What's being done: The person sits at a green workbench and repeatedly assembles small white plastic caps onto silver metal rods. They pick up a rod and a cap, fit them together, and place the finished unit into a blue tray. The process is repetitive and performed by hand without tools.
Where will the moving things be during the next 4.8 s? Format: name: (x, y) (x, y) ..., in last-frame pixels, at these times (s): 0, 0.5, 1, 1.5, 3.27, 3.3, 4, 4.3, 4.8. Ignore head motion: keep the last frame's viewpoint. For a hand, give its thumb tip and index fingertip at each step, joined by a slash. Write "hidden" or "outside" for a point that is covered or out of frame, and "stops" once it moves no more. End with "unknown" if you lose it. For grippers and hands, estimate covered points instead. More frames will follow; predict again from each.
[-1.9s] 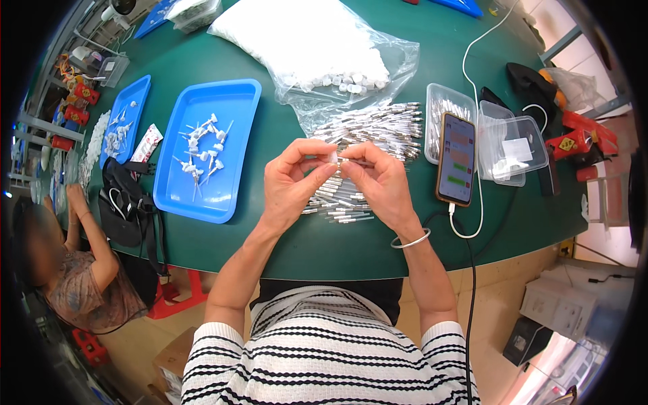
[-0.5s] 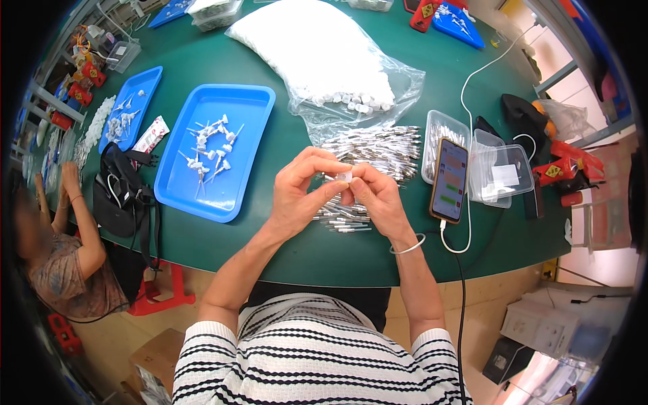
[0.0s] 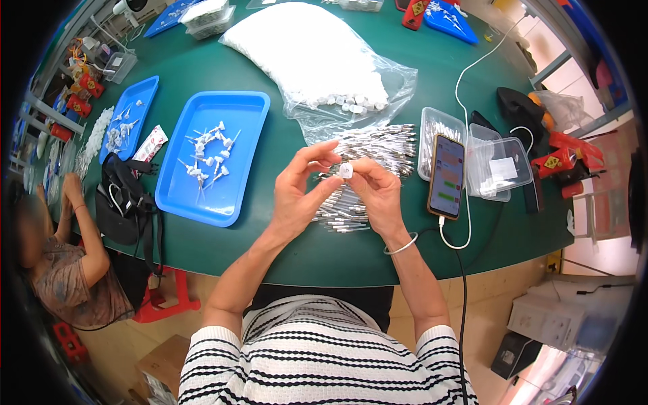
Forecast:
white plastic cap with metal rod: (346, 171) (342, 172) (340, 176) (336, 176) (340, 176) (340, 176) (339, 176) (254, 136) hidden
left hand: (341, 180)/(339, 152) (332, 174)/(331, 170) (329, 173)/(330, 174) (332, 176)/(325, 173) (332, 173)/(327, 181) (332, 173)/(329, 180) (332, 168)/(332, 181) (248, 140)/(245, 147) (313, 174)/(309, 173)
right hand: (348, 178)/(343, 170) (344, 179)/(345, 171) (341, 183)/(343, 174) (341, 182)/(342, 172) (342, 184)/(345, 173) (342, 184)/(345, 174) (341, 186)/(342, 173) (370, 158)/(369, 144) (379, 153)/(377, 142)

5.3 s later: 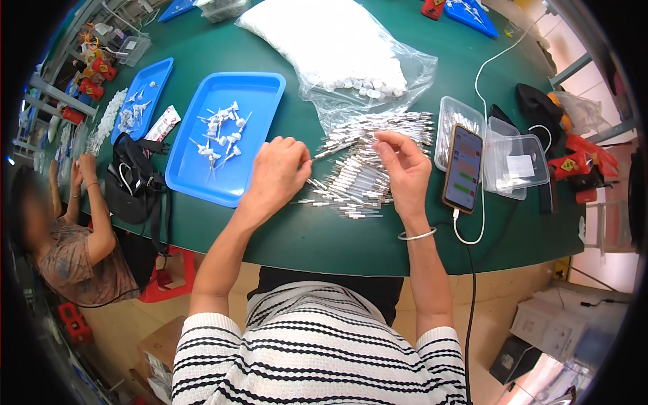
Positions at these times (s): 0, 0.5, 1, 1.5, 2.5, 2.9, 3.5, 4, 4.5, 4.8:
thin silver metal rod: hidden (376, 154) (421, 136) (418, 133) (407, 134) (401, 135) (383, 151) (375, 156) stops
small white plastic cap: hidden hidden hidden hidden hidden hidden (366, 157) (359, 162) (343, 160) (344, 162)
left hand: (307, 162)/(303, 160) (332, 161)/(328, 165) (363, 91)/(361, 90) (355, 131)/(351, 123) (346, 152)/(350, 141) (349, 152)/(351, 146) (357, 158)/(359, 161) (348, 161)/(353, 166) (334, 158)/(344, 150) (336, 161)/(346, 151)
right hand: (380, 147)/(375, 138) (373, 157)/(366, 149) (425, 138)/(419, 129) (425, 132)/(418, 126) (414, 133)/(406, 127) (407, 136)/(400, 130) (381, 152)/(374, 148) (371, 160)/(367, 155) (370, 155)/(369, 150) (367, 157)/(367, 152)

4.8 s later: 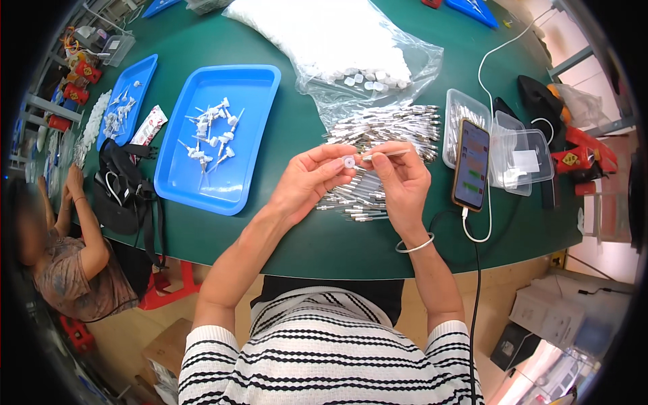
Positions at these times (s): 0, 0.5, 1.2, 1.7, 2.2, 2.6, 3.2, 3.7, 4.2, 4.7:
thin silver metal rod: (386, 154) (382, 156) (379, 159) (378, 160) (376, 161) (377, 160) (375, 160) (373, 162) stops
right hand: (377, 157)/(376, 152) (372, 159)/(373, 157) (367, 163)/(371, 158) (365, 163)/(371, 160) stops

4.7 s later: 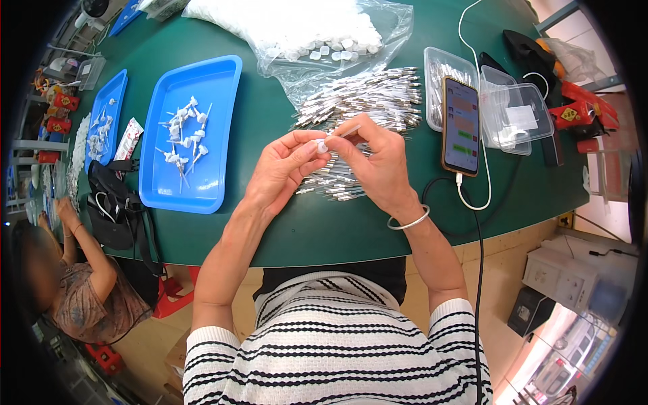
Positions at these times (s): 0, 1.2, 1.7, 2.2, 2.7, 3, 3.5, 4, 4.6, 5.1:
thin silver metal rod: (340, 134) (326, 141) (327, 144) (325, 143) (320, 152) (315, 140) (318, 142) stops
left hand: (314, 142)/(322, 137) (311, 146)/(313, 130) (312, 149)/(314, 134) (317, 151)/(313, 134) (318, 156)/(314, 137) (313, 146)/(309, 131) (310, 143)/(302, 143) (308, 142)/(309, 146) stops
right hand: (332, 140)/(339, 137) (330, 147)/(337, 145) (328, 149)/(334, 147) (328, 145)/(326, 148) (327, 149)/(321, 150) (330, 143)/(327, 134) stops

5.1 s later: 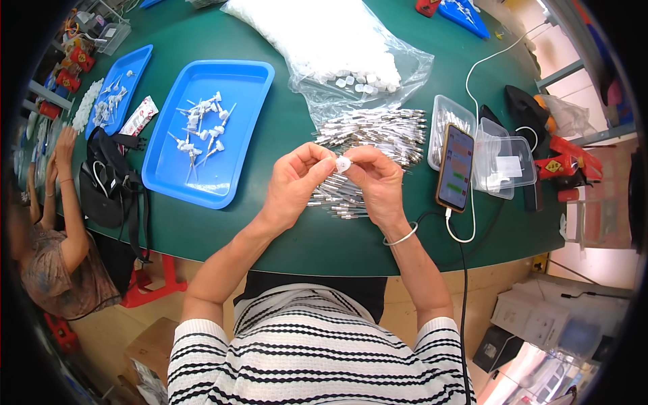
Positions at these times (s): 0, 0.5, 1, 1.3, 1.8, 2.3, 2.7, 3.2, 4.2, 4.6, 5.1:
thin silver metal rod: (339, 164) (337, 160) (337, 162) (335, 160) (249, 123) hidden hidden hidden hidden hidden hidden
small white plastic cap: (343, 164) (342, 160) (340, 162) (346, 159) (261, 123) hidden hidden hidden hidden hidden hidden
thin silver metal rod: hidden hidden hidden hidden hidden hidden hidden (366, 137) (406, 141) (388, 148) (386, 142)
small white plastic cap: hidden hidden hidden hidden hidden hidden hidden hidden (360, 128) (354, 154) (347, 150)
left hand: (330, 161)/(332, 165) (331, 161)/(328, 167) (331, 163)/(332, 167) (328, 159)/(331, 167) (255, 125)/(251, 134) (317, 168)/(319, 164) (371, 167)/(370, 162) (352, 145)/(349, 137) (353, 120)/(353, 116) (346, 153)/(346, 147) (338, 151)/(344, 142)
right hand: (345, 170)/(347, 160) (347, 167)/(350, 156) (345, 169)/(348, 158) (348, 167)/(350, 155) (396, 137)/(396, 128) (399, 141)/(398, 136) (406, 137)/(405, 133) (374, 146)/(373, 135) (400, 143)/(393, 138) (381, 148)/(377, 143) (382, 145)/(375, 137)

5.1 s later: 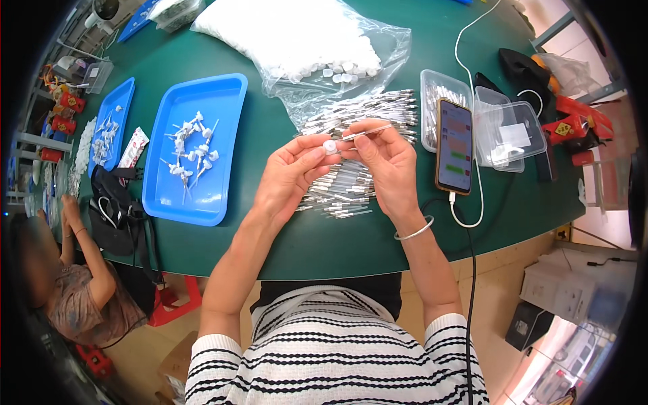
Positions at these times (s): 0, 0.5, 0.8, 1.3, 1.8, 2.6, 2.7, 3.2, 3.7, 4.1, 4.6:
thin silver metal rod: (367, 133) (368, 136) (369, 138) (364, 140) (357, 141) (384, 125) stops
small white plastic cap: (330, 147) (333, 150) (336, 151) (329, 149) (327, 148) hidden hidden hidden hidden (165, 86) hidden
left hand: (321, 150)/(326, 139) (322, 150)/(332, 138) (324, 153)/(335, 139) (321, 145)/(335, 141) (322, 149)/(325, 152) outside outside (568, 204)/(577, 80) (233, 30)/outside (157, 89)/(165, 74) (118, 44)/(103, 40)
right hand: (361, 137)/(354, 129) (357, 141)/(357, 137) (356, 143)/(356, 139) (356, 144)/(353, 140) (354, 143)/(350, 140) (388, 126)/(383, 122) (389, 125)/(385, 121) (398, 122)/(391, 119) stops

